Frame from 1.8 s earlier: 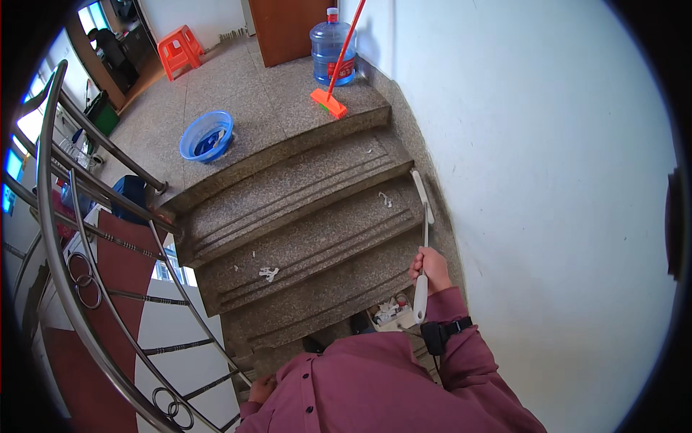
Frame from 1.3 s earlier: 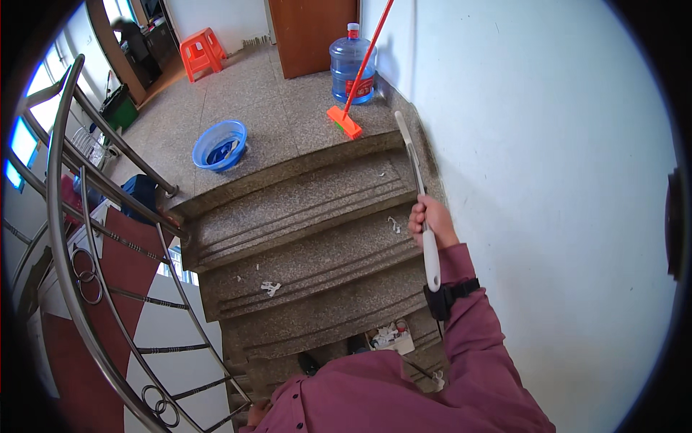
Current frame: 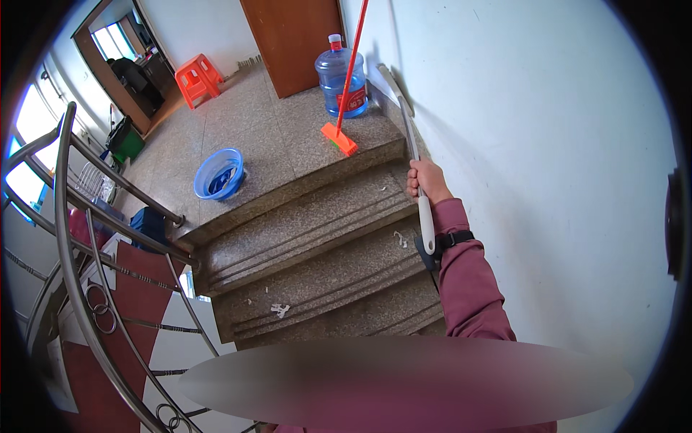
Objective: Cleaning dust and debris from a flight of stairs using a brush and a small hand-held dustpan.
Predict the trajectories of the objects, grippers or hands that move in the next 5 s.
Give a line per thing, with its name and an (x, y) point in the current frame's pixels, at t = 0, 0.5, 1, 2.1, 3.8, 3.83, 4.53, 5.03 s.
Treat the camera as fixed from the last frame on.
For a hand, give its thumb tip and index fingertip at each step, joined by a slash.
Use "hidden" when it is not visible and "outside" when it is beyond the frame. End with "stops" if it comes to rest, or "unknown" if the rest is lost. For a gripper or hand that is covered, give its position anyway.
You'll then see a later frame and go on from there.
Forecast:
grey long-handled broom: (415, 152) (430, 194) (414, 178) (425, 207) (427, 221) (426, 221) (435, 255) (430, 284)
left hand: (281, 420)/(280, 414) (284, 417)/(282, 410) (283, 414)/(282, 406) (272, 410)/(272, 400) (268, 419)/(264, 410) (268, 420)/(264, 411) (273, 423)/(271, 415) (277, 422)/(275, 414)
right hand: (411, 160)/(415, 164) (429, 206)/(428, 204) (413, 191)/(415, 192) (422, 222)/(423, 223) (423, 237)/(423, 238) (423, 238)/(423, 238) (431, 272)/(431, 271) (423, 300)/(423, 302)

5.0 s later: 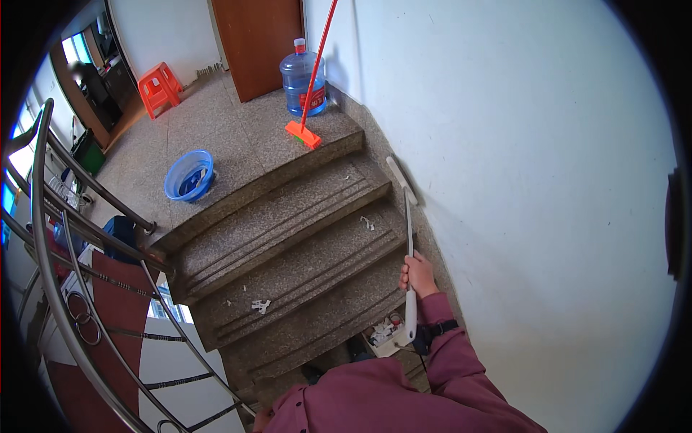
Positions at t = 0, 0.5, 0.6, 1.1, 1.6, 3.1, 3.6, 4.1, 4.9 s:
grey long-handled broom: (410, 240) (390, 192) (391, 184) (390, 207) (398, 194) (408, 210) (412, 228) (415, 241) (396, 214)
left hand: (283, 418)/(279, 411) (277, 413)/(273, 406) (276, 412)/(272, 405) (274, 408)/(271, 401) stops
right hand: (406, 256)/(407, 257) (383, 199)/(385, 202) (385, 188)/(385, 197) (384, 212)/(385, 224) (389, 198)/(389, 203) (403, 216)/(405, 224) (410, 236)/(410, 242) (411, 252)/(412, 254) (391, 226)/(395, 229)

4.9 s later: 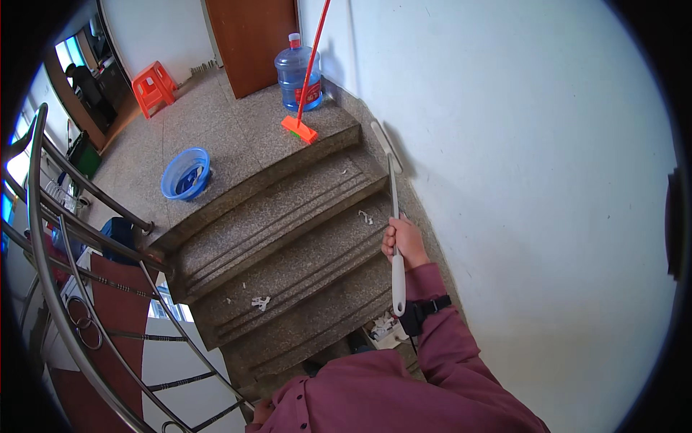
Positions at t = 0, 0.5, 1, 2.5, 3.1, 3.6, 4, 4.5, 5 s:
grey long-handled broom: (395, 208) (385, 176) (397, 201) (404, 208) (397, 184) (408, 207) (402, 220) (402, 198) (415, 227)
right hand: (390, 220)/(394, 223) (381, 189)/(382, 189) (393, 214)/(393, 212) (401, 221)/(402, 223) (393, 191)/(396, 196) (404, 211)/(405, 220) (399, 226)/(401, 236) (398, 203)/(400, 210) (414, 237)/(415, 239)

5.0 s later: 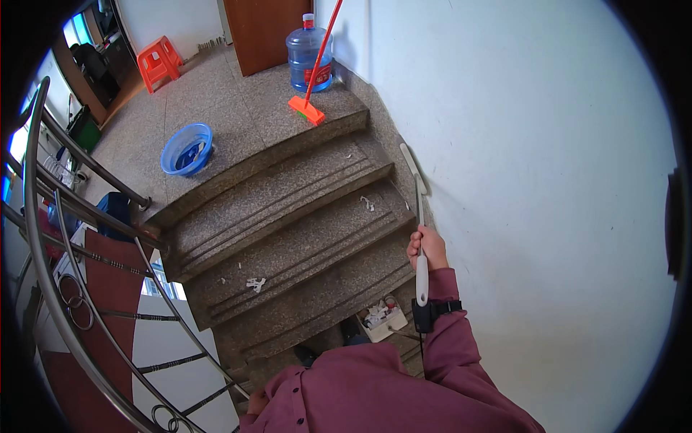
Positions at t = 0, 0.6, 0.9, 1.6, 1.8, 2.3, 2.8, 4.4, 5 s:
grey long-handled broom: (421, 216) (399, 238) (381, 257) (310, 339) (316, 349) (336, 337) (367, 306) (410, 220) (413, 214)
left hand: (268, 392)/(268, 387) (275, 395)/(273, 391) (276, 395)/(275, 392) (273, 410)/(273, 405) (270, 416)/(271, 411) (265, 405)/(265, 402) (269, 398)/(268, 395) (292, 402)/(290, 397) (295, 398)/(292, 395)
right hand: (419, 226)/(421, 228) (401, 247)/(403, 249) (389, 258)/(396, 270) (332, 341)/(328, 340) (335, 357)/(328, 355) (343, 340)/(349, 342) (380, 305)/(384, 305) (415, 225)/(419, 231) (413, 218)/(416, 222)

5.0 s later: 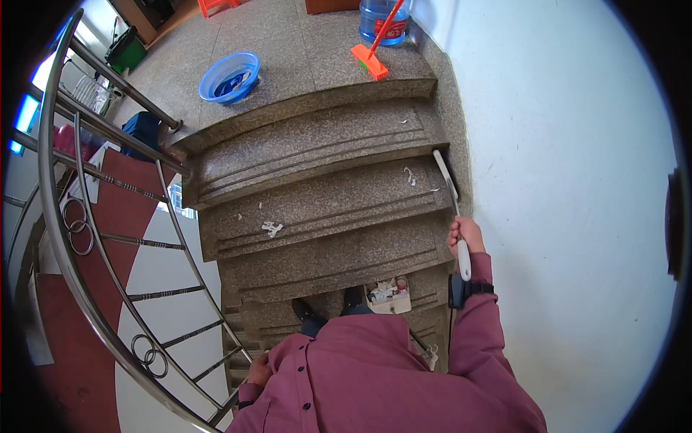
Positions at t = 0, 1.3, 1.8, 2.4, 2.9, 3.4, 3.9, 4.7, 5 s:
grey long-handled broom: (456, 211) (440, 192) (434, 189) (419, 196) (389, 207) (423, 204) (386, 215) (351, 237) (400, 233)
curled white paper strip: (410, 175) (410, 175) (410, 175) (410, 175) (391, 168) (384, 179) (388, 179) (363, 185) (364, 182)
left hand: (274, 359)/(273, 354) (269, 376)/(267, 371) (269, 364)/(267, 359) (266, 366)/(265, 361) (256, 361)/(255, 357) (257, 361)/(255, 357) (259, 368)/(255, 360) (242, 356)/(244, 352) (248, 353)/(249, 349)
right hand: (455, 216)/(456, 222) (418, 197)/(416, 198) (415, 191)/(415, 193) (406, 203)/(405, 207) (383, 213)/(382, 219) (417, 209)/(416, 216) (378, 226)/(374, 229) (348, 244)/(348, 249) (394, 239)/(394, 244)

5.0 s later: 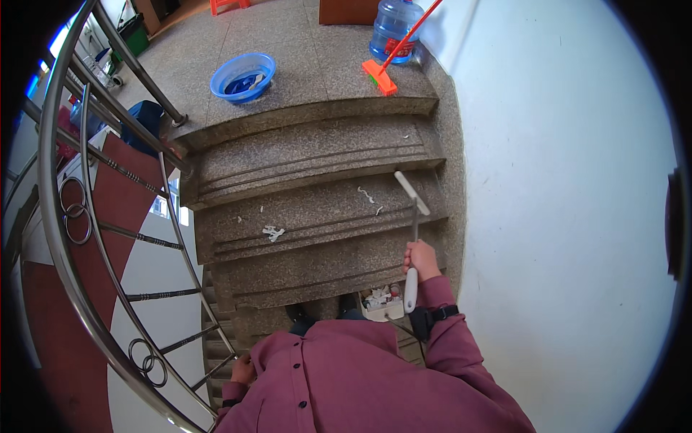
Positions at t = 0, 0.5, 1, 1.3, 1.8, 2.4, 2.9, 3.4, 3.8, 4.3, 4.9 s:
grey long-handled broom: (415, 236) (412, 238) (367, 250) (358, 254) (281, 283) (197, 272) (218, 242) (272, 234) (313, 231) (339, 227) (357, 220)
crumpled white paper scrap: (272, 233) (272, 233) (272, 233) (272, 233) (272, 233) (272, 233) (272, 233) (272, 233) (279, 234) (297, 232) (311, 232)
left hand: (255, 358)/(255, 353) (264, 365)/(261, 361) (249, 359)/(248, 355) (242, 355)/(242, 349) (243, 355)/(244, 350) (247, 397)/(249, 394) (250, 405)/(249, 401) (250, 392)/(250, 386) (256, 385)/(256, 380) (262, 379)/(263, 377) (263, 377)/(261, 372)
right hand: (410, 241)/(410, 246) (404, 244)/(402, 250) (362, 255)/(362, 262) (360, 260)/(361, 270) (297, 287)/(301, 291) (200, 269)/(206, 271) (218, 234)/(220, 237) (279, 225)/(284, 228) (324, 220)/(329, 223) (352, 216)/(359, 220) (372, 210)/(378, 213)

